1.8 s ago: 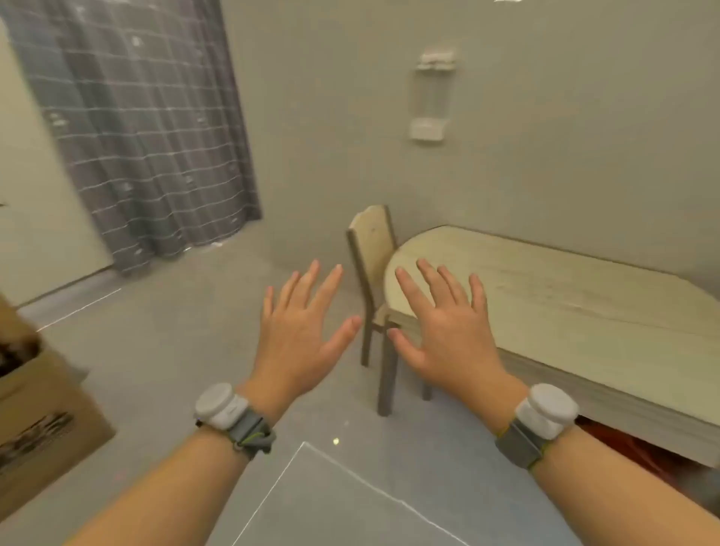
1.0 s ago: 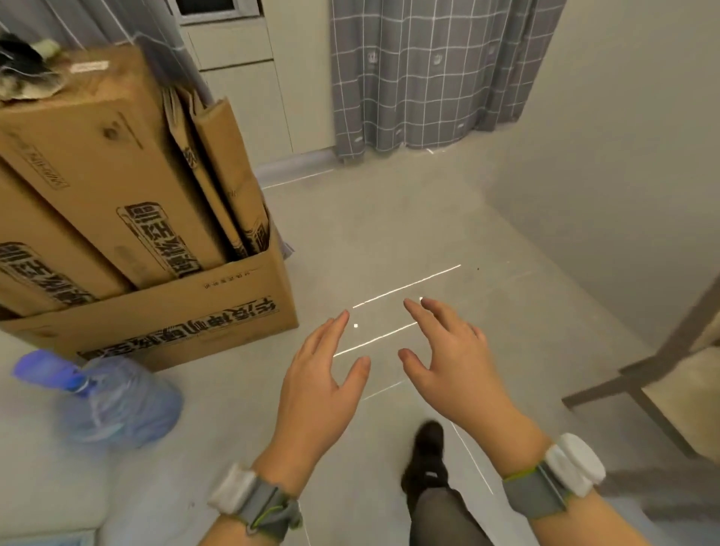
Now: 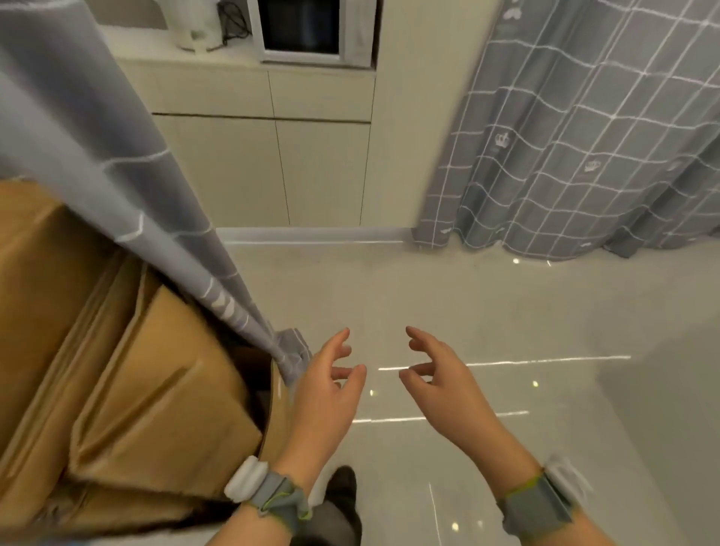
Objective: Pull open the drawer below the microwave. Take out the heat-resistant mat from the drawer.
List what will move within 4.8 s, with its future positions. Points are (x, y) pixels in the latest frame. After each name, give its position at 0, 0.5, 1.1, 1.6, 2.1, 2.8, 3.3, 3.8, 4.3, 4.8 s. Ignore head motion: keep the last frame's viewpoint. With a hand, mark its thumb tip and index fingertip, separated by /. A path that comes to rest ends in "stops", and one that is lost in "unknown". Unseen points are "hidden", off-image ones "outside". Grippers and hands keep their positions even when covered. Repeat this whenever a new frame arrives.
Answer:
cream drawer: (322, 95) (322, 95) (322, 95) (322, 95) (325, 95) (324, 75) (325, 73) (323, 80) (320, 83) (317, 85)
green round mat: hidden hidden hidden hidden hidden hidden hidden (326, 89) (326, 89) (324, 108)
left hand: (362, 361)/(348, 325) (374, 183)/(365, 169) (343, 98)/(337, 90) (310, 80)/(307, 66) (305, 81)/(302, 65) (310, 89)/(305, 72) (307, 88)/(305, 77) (306, 118)/(302, 109) (302, 99)/(297, 104) (288, 105)/(286, 114)
right hand: (404, 367)/(407, 323) (398, 190)/(403, 173) (369, 109)/(368, 105) (362, 109)/(361, 118) (372, 114)/(364, 113) (374, 94)/(372, 97) (374, 73)/(371, 86) (375, 98)/(375, 106) (355, 93)/(357, 99) (323, 108)/(347, 120)

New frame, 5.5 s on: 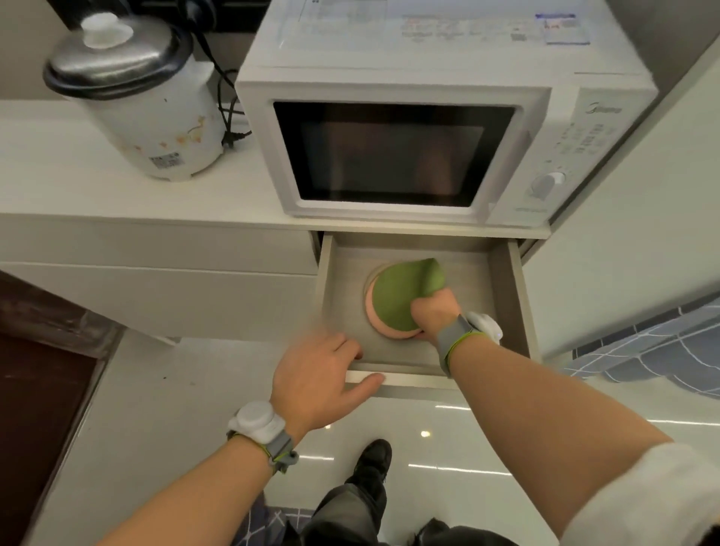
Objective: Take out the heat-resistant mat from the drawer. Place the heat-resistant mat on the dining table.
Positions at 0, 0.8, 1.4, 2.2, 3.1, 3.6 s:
cream drawer: (414, 343) (389, 286) (401, 247) (539, 360) hidden hidden
green round mat: (406, 293) (473, 275) (474, 273) outside hidden hidden
pink round mat: (386, 313) (441, 301) (439, 292) outside hidden hidden
left hand: (378, 371)/(353, 360) (376, 285)/(361, 256) (369, 230)/(361, 230) outside unknown
right hand: (412, 304)/(421, 301) (489, 299)/(489, 276) (489, 296)/(490, 276) outside unknown

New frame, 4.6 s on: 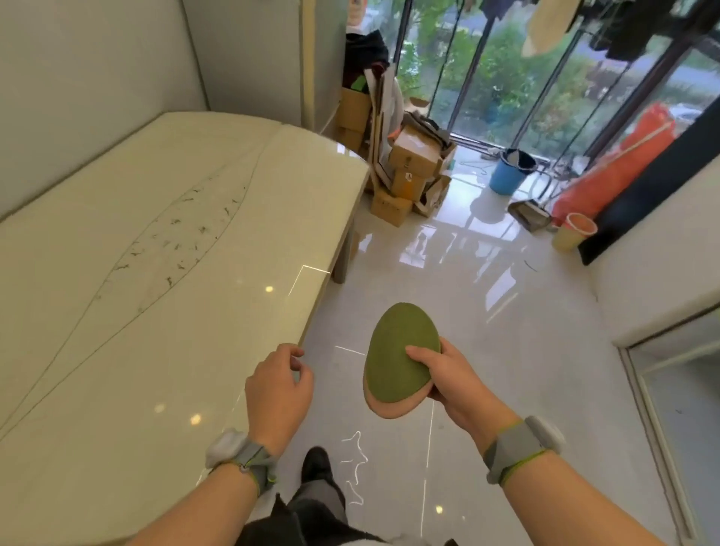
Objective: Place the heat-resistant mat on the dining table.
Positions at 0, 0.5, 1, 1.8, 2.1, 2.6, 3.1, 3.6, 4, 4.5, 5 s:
green round mat: (402, 352) (317, 247) (277, 239) (300, 242) (308, 240) (308, 241) (302, 235) (295, 219) (279, 171) (271, 145) (276, 140)
pink round mat: (391, 394) (329, 267) (294, 249) (288, 257) (289, 255) (291, 250) (294, 250) (302, 243) (280, 182) (248, 143) (205, 143)
left hand: (304, 365)/(304, 354) (261, 285)/(247, 276) (281, 278)/(235, 295) (280, 265)/(260, 270) (289, 266)/(266, 264) (279, 259)/(268, 255) (277, 255)/(266, 256) (278, 248)/(273, 256) (260, 179)/(259, 183) (226, 145)/(225, 142) (186, 143)/(185, 142)
right hand: (408, 345)/(406, 333) (312, 230)/(311, 231) (275, 221)/(272, 227) (307, 217)/(321, 222) (315, 217)/(327, 219) (319, 218)/(323, 219) (313, 208)/(306, 214) (296, 194)/(291, 203) (289, 153)/(280, 158) (283, 128)/(275, 132) (255, 147)/(247, 138)

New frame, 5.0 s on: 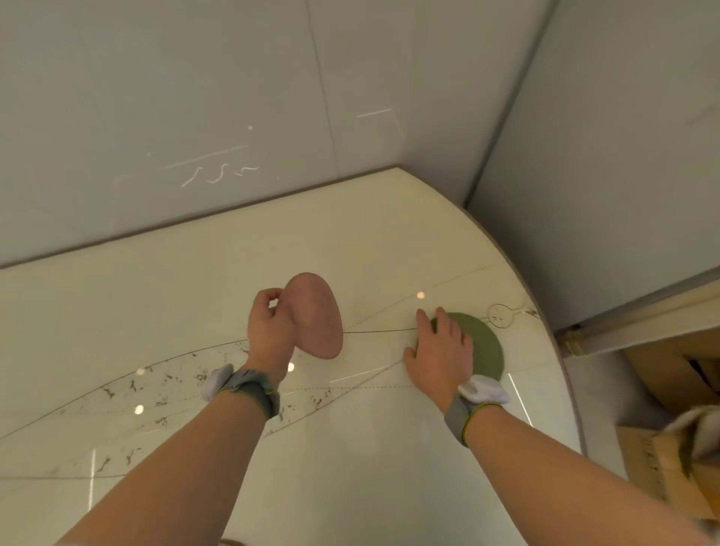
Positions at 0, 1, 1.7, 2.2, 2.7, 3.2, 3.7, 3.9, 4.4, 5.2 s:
pink round mat: (312, 315) (290, 243) stops
brown round mat: hidden hidden hidden (221, 527) (221, 527) outside outside outside (78, 508) (66, 319)
left hand: (283, 301)/(288, 295) (261, 251)/(248, 243) (204, 465)/(198, 445) outside outside outside outside outside outside outside
right hand: (408, 347)/(423, 312) (361, 353)/(390, 301) (364, 398)/(371, 356) outside/(297, 538) outside outside outside outside (32, 486)/(38, 485) (48, 311)/(61, 302)

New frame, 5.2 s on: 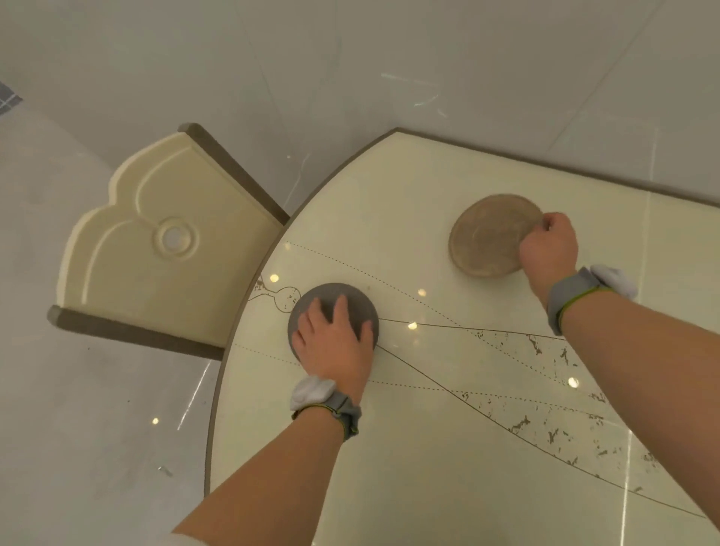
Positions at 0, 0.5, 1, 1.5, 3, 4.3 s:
brown round mat: (497, 235) (524, 230) stops
left hand: (367, 325)/(340, 301) (394, 324)/(350, 294) (424, 399)/(395, 370) outside outside outside
right hand: (540, 231)/(536, 223) (568, 239)/(586, 228) (621, 358)/(618, 333) outside outside outside

